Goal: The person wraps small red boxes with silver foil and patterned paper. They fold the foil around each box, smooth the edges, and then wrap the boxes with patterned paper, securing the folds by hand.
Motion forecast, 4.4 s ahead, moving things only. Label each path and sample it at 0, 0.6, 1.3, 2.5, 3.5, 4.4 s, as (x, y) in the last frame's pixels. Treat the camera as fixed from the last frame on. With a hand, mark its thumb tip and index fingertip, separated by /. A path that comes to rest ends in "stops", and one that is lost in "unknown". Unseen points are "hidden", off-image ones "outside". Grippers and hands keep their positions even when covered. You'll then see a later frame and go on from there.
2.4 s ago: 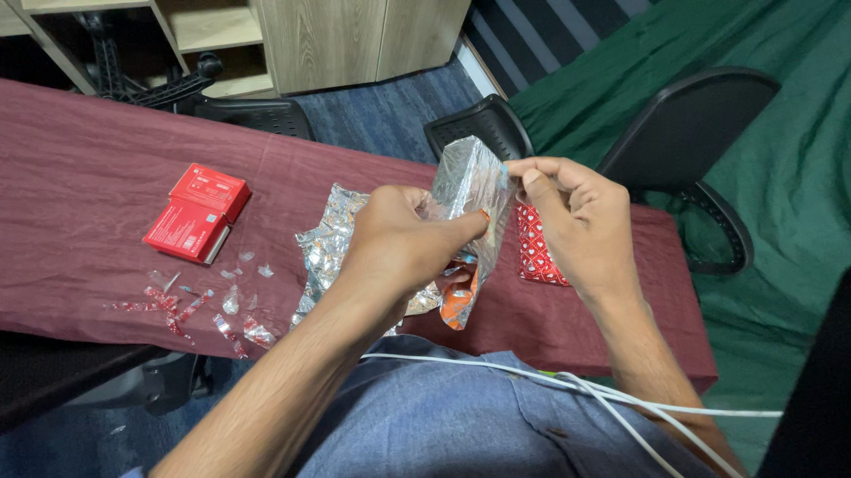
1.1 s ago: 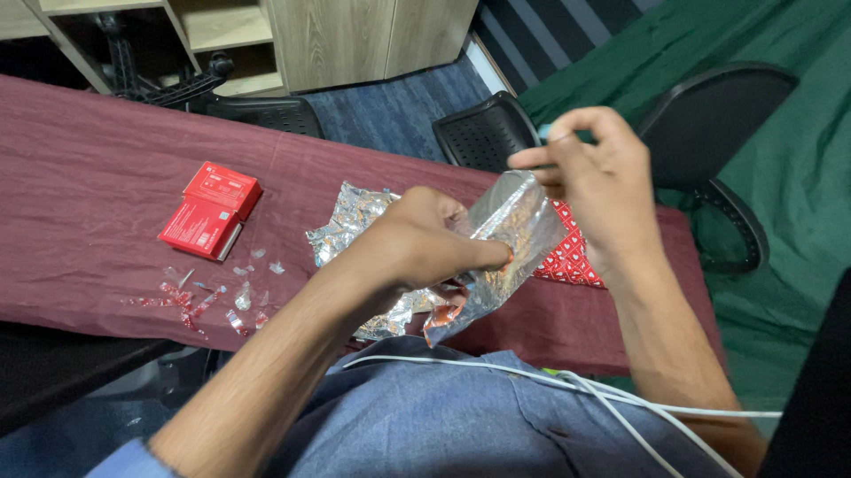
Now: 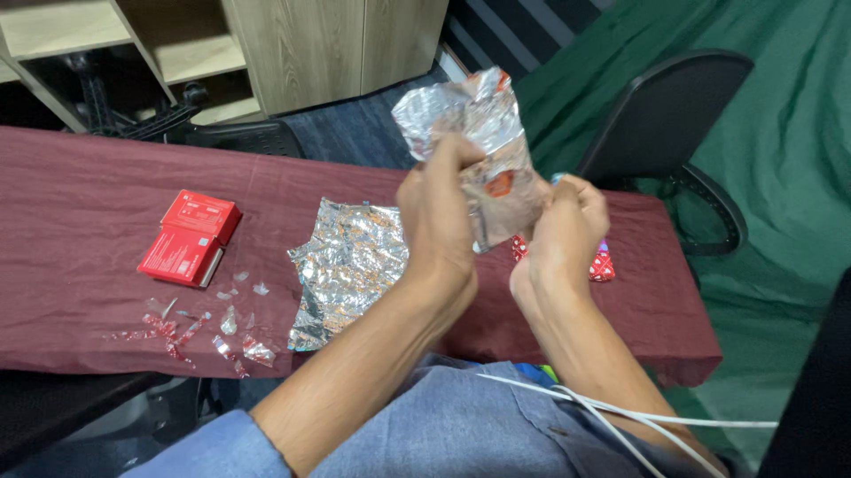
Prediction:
silver foil-wrapped box: (495, 193) (482, 198) (516, 220) (531, 220) (521, 231) (474, 261)
left hand: (465, 144)/(481, 162) (458, 133)/(475, 145) (482, 143)/(495, 149) (498, 161)/(502, 182) (517, 169)/(507, 154) (454, 206)/(453, 192)
right hand: (562, 175)/(559, 166) (567, 137)/(562, 143) (565, 160)/(559, 159) (587, 152)/(581, 156) (565, 145)/(566, 152) (481, 175)/(483, 175)

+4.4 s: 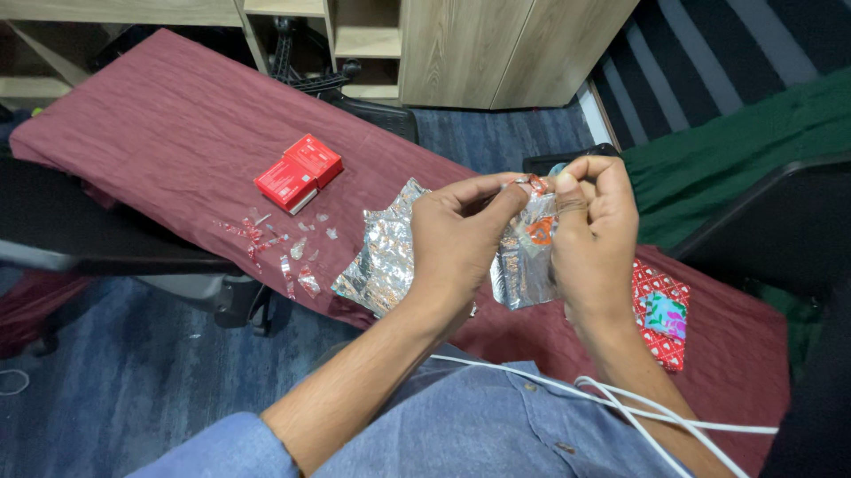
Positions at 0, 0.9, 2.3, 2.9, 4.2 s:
silver foil-wrapped box: (527, 247) (553, 245) (540, 244) (540, 254) (550, 232)
left hand: (525, 186)/(530, 177) (565, 187)/(567, 181) (534, 199)/(515, 187) (528, 201)/(540, 189) (546, 181)/(560, 185)
right hand: (562, 171)/(564, 172) (600, 174)/(602, 173) (571, 192)/(571, 198) (583, 191)/(582, 191) (589, 165)/(591, 164)

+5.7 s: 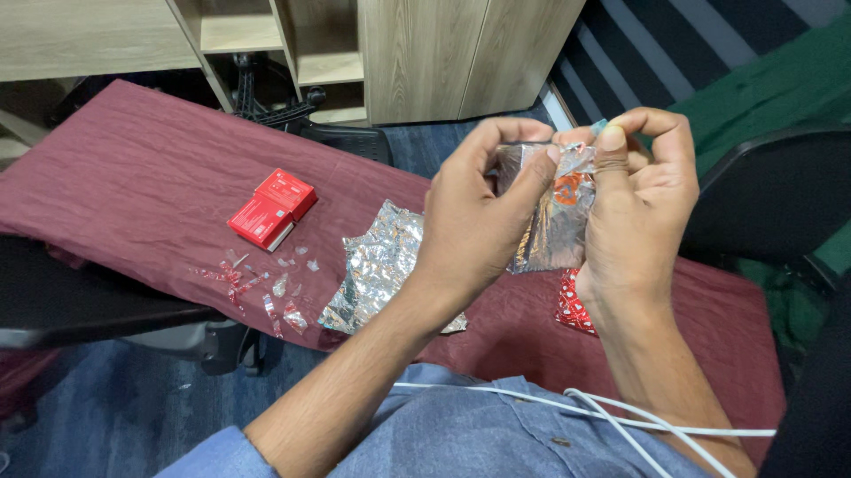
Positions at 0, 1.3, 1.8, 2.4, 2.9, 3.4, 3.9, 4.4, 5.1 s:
silver foil-wrapped box: (551, 208) (541, 209) (546, 218) (547, 214) (542, 215) (547, 213) (552, 208) (555, 219) (553, 227)
left hand: (556, 149)/(544, 131) (561, 164)/(536, 141) (566, 171)/(539, 151) (571, 184)/(551, 159) (562, 184)/(540, 165) (561, 171)/(536, 159) (565, 161)/(537, 147) (568, 164)/(543, 156) (574, 188)/(558, 167)
right hand: (609, 129)/(617, 129) (577, 178)/(574, 158) (612, 209)/(572, 168) (612, 167)/(610, 150) (590, 182)/(578, 175) (611, 181)/(586, 158) (611, 159)/(614, 143) (595, 173)/(608, 136) (592, 180)/(597, 148)

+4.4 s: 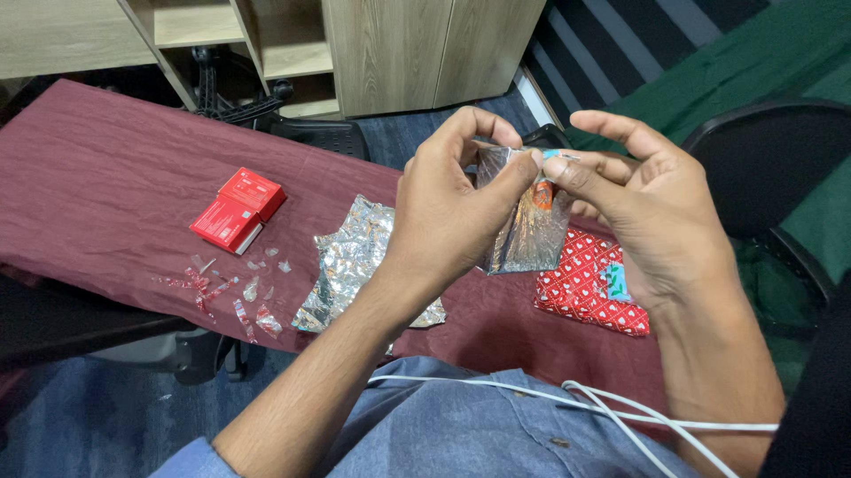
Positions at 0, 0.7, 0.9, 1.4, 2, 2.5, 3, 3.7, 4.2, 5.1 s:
silver foil-wrapped box: (527, 212) (527, 220) (524, 221) (511, 225) (507, 215) (512, 231) (508, 242) (479, 221) (574, 257) (607, 250)
left hand: (535, 156)/(510, 150) (542, 181)/(525, 160) (535, 184)/(520, 160) (521, 181)/(513, 151) (510, 162)/(498, 140) (529, 166)/(508, 152) (515, 181)/(502, 163) (442, 190)/(440, 181) (404, 244)/(416, 240) (401, 279)/(410, 276)
right hand: (563, 164)/(575, 125) (562, 171)/(565, 138) (555, 175)/(565, 136) (543, 177)/(565, 114) (536, 172)/(536, 130) (530, 164)/(520, 147) (536, 173)/(523, 164) (527, 204)/(461, 220) (583, 258)/(578, 261) (600, 260)/(623, 267)

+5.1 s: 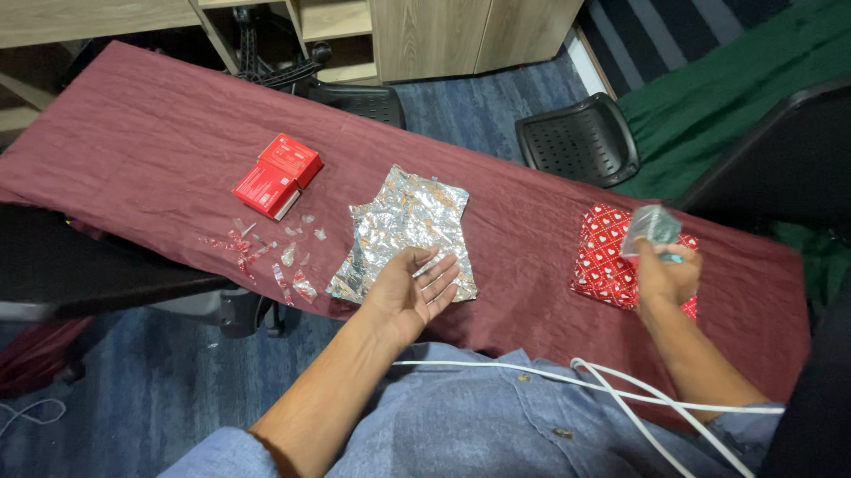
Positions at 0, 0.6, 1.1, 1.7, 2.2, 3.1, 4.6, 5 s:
silver foil-wrapped box: (650, 232) (675, 238) (682, 234) (666, 239) stops
small blue floral-wrapped box: (672, 256) (672, 256) (672, 256) (654, 297) (697, 247) (669, 221) stops
small red box: (266, 190) (266, 190) (266, 190) (266, 190) (266, 190) (266, 190) (374, 214) (453, 233)
left hand: (427, 254)/(437, 252) (431, 253)/(440, 250) (424, 253)/(434, 252) (429, 256)/(438, 255) (427, 258)/(435, 258) (375, 270)/(383, 272) (430, 254)/(381, 211) (370, 243)/(346, 227)
right hand: (640, 242)/(665, 250) (672, 247)/(725, 249) (677, 241)/(733, 229) (650, 272)/(728, 275) (670, 257)/(738, 250) (614, 250)/(665, 232) (462, 231)/(453, 244) (493, 242)/(493, 251)

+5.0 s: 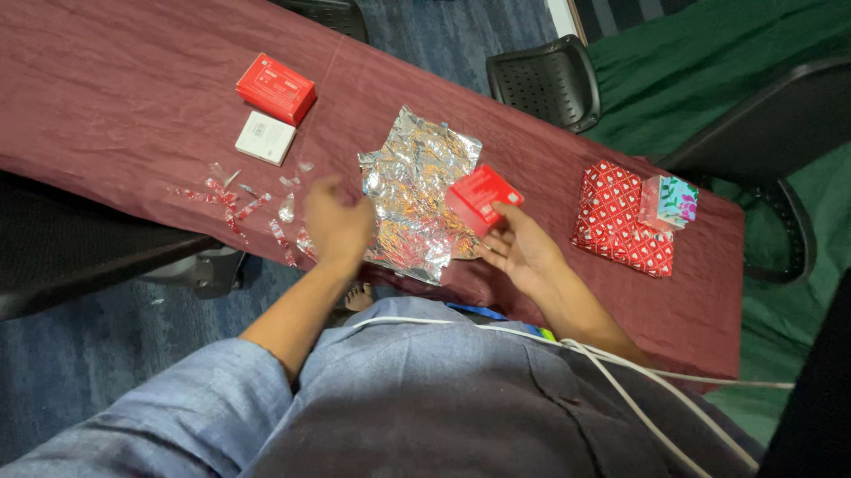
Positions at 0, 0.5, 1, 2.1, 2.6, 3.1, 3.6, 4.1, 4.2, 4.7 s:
small red box: (484, 200) (478, 224) (483, 217) (656, 151) (734, 140) (665, 144) (653, 134) (601, 167) (608, 170) (619, 153)
foil sheet with blue floral back: (419, 194) (426, 186) (435, 180) (569, 146) (631, 119) (597, 110) (573, 106) (521, 189) (521, 187) (515, 179)
crinkled silver foil sheet: hidden hidden (385, 190) (457, 232) (437, 189) (427, 176) (432, 174) (418, 203) stops
left hand: (367, 199)/(335, 176) (373, 234)/(371, 237) (399, 224)/(403, 231) (423, 264)/(420, 230) (415, 221)/(409, 204) (396, 217)/(395, 217) (394, 192)/(391, 203) (452, 99)/(470, 116) (452, 112)/(466, 112) (431, 113)/(475, 121)
right hand: (498, 206)/(493, 215) (499, 227)/(479, 242) (506, 219)/(484, 226) (660, 174)/(636, 166) (731, 161)/(706, 147) (664, 167)/(638, 158) (652, 158)/(622, 152) (620, 171)/(586, 160) (629, 173)/(596, 163) (649, 150)/(611, 148)

